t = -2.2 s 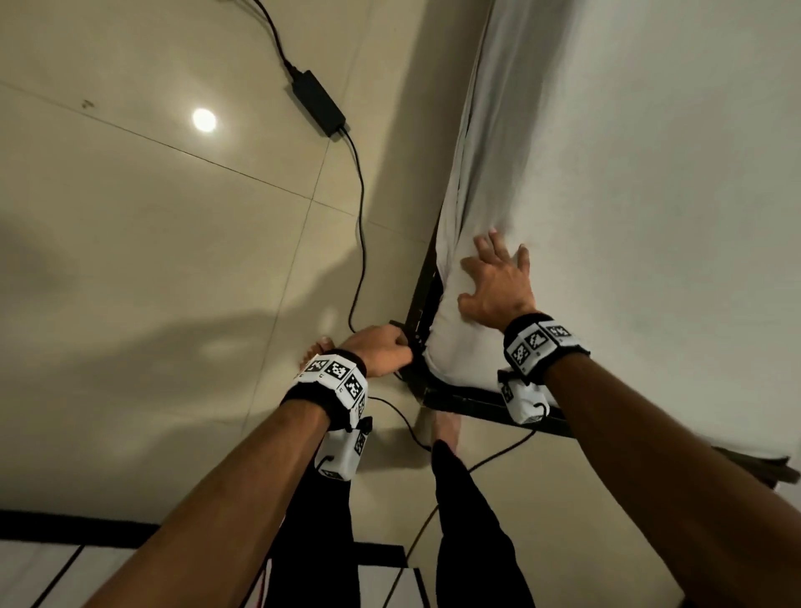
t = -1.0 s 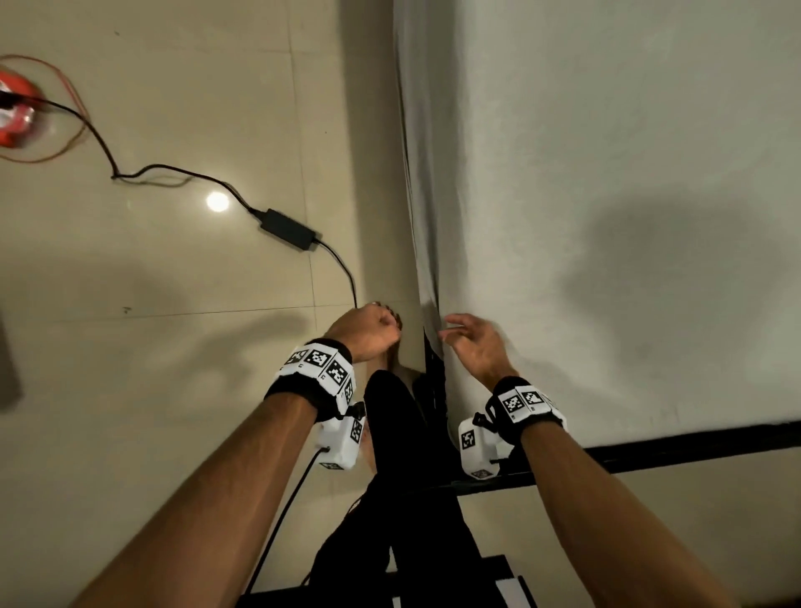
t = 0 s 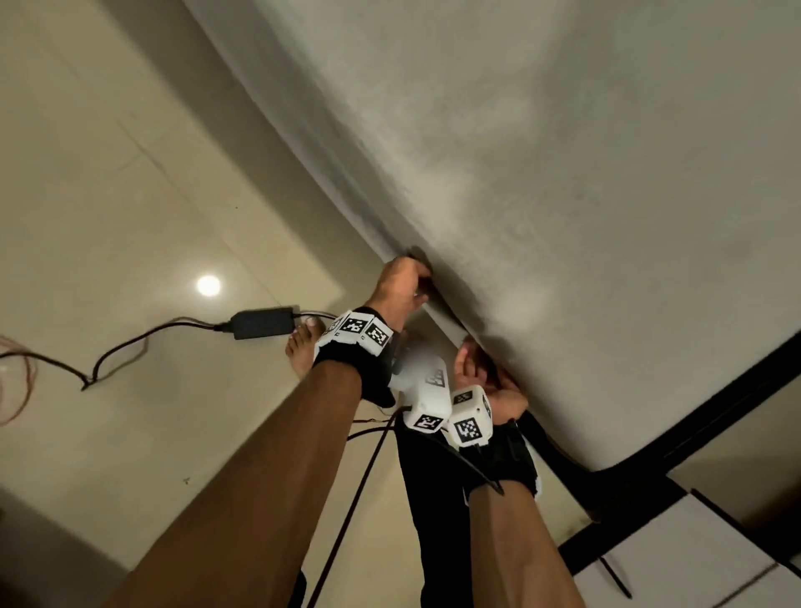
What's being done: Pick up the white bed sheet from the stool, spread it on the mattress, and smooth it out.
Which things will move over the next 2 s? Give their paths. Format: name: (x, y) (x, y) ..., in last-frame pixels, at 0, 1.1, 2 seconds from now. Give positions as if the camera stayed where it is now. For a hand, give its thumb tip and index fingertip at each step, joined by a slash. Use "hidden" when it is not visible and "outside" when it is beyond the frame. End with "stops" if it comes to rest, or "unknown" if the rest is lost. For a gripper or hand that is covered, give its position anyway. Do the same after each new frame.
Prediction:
white bed sheet: (563, 182) (545, 219) (533, 48)
left hand: (423, 277)/(430, 266) (404, 221)/(434, 218) (287, 119)/(313, 124)
right hand: (495, 372)/(486, 351) (502, 369)/(483, 338) (385, 233)/(372, 213)

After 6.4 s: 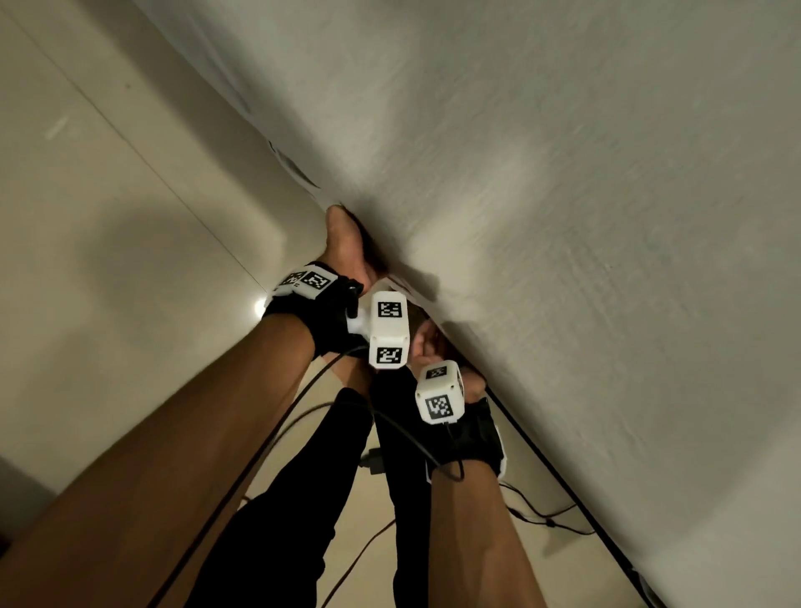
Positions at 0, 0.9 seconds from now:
white bed sheet: (569, 201) (439, 77)
left hand: (357, 208)/(392, 213) (227, 70)/(257, 58)
right hand: (471, 351)/(446, 334) (379, 247)/(364, 213)

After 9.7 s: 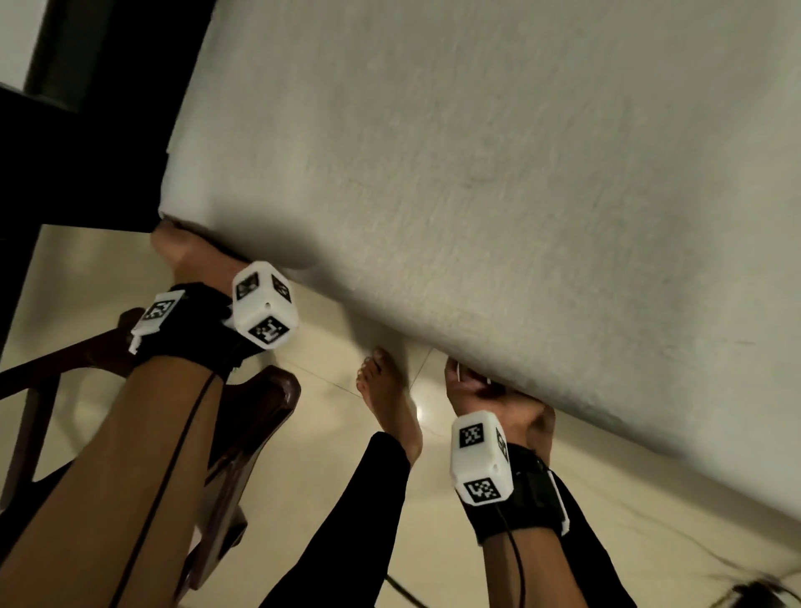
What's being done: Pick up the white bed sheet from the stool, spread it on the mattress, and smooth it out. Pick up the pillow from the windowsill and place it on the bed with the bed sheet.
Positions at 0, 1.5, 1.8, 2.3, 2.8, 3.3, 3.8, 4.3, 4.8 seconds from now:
white bed sheet: (501, 188) outside stops
left hand: (372, 362)/(368, 361) outside unknown
right hand: (537, 363)/(504, 344) outside unknown

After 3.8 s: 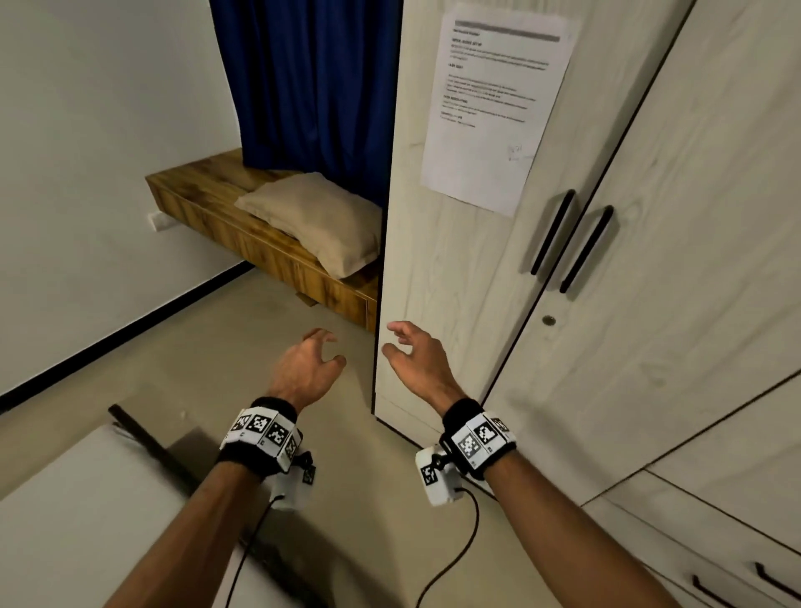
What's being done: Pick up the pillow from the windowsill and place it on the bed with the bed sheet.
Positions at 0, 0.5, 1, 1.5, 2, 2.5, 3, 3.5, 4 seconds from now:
beige pillow: (319, 219) (319, 219) (319, 219) (319, 219) (319, 219) (321, 217) (310, 224) (220, 252) (115, 395)
left hand: (338, 359)/(334, 340) (319, 281)/(310, 269) (279, 230)/(272, 227) (313, 213)/(307, 216) (324, 221)/(312, 226) (329, 219)/(304, 243) (288, 205)/(285, 221) (182, 230)/(174, 245) (55, 382)/(47, 409)
right hand: (385, 346)/(386, 326) (344, 262)/(346, 250) (303, 218)/(307, 216) (335, 187)/(341, 196) (360, 208)/(373, 210) (366, 206)/(387, 214) (334, 195)/(348, 211) (235, 211)/(239, 229) (134, 325)/(136, 340)

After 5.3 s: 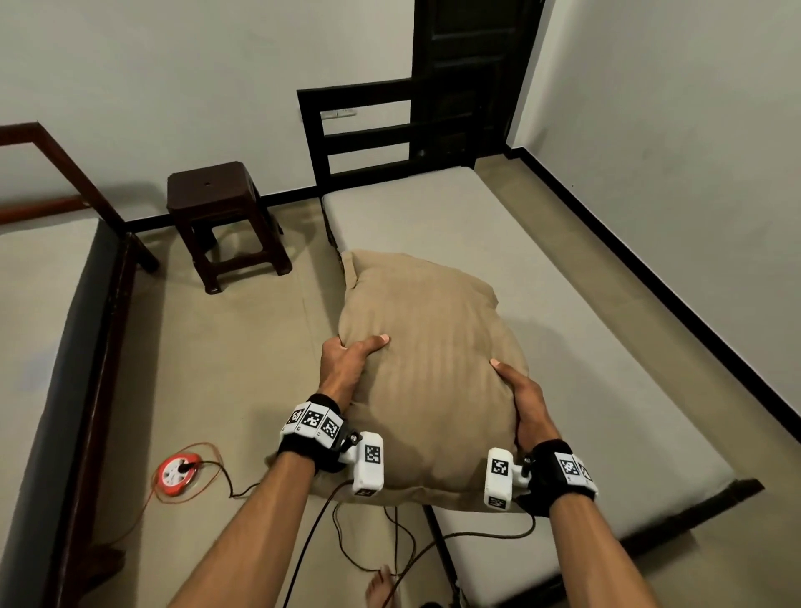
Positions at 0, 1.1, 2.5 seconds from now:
beige pillow: (423, 374) (368, 194) (388, 139)
left hand: (386, 335)/(370, 335) (336, 154)/(333, 151) (372, 101)/(382, 98)
right hand: (489, 363)/(485, 366) (408, 175)/(411, 187) (410, 132)/(413, 143)

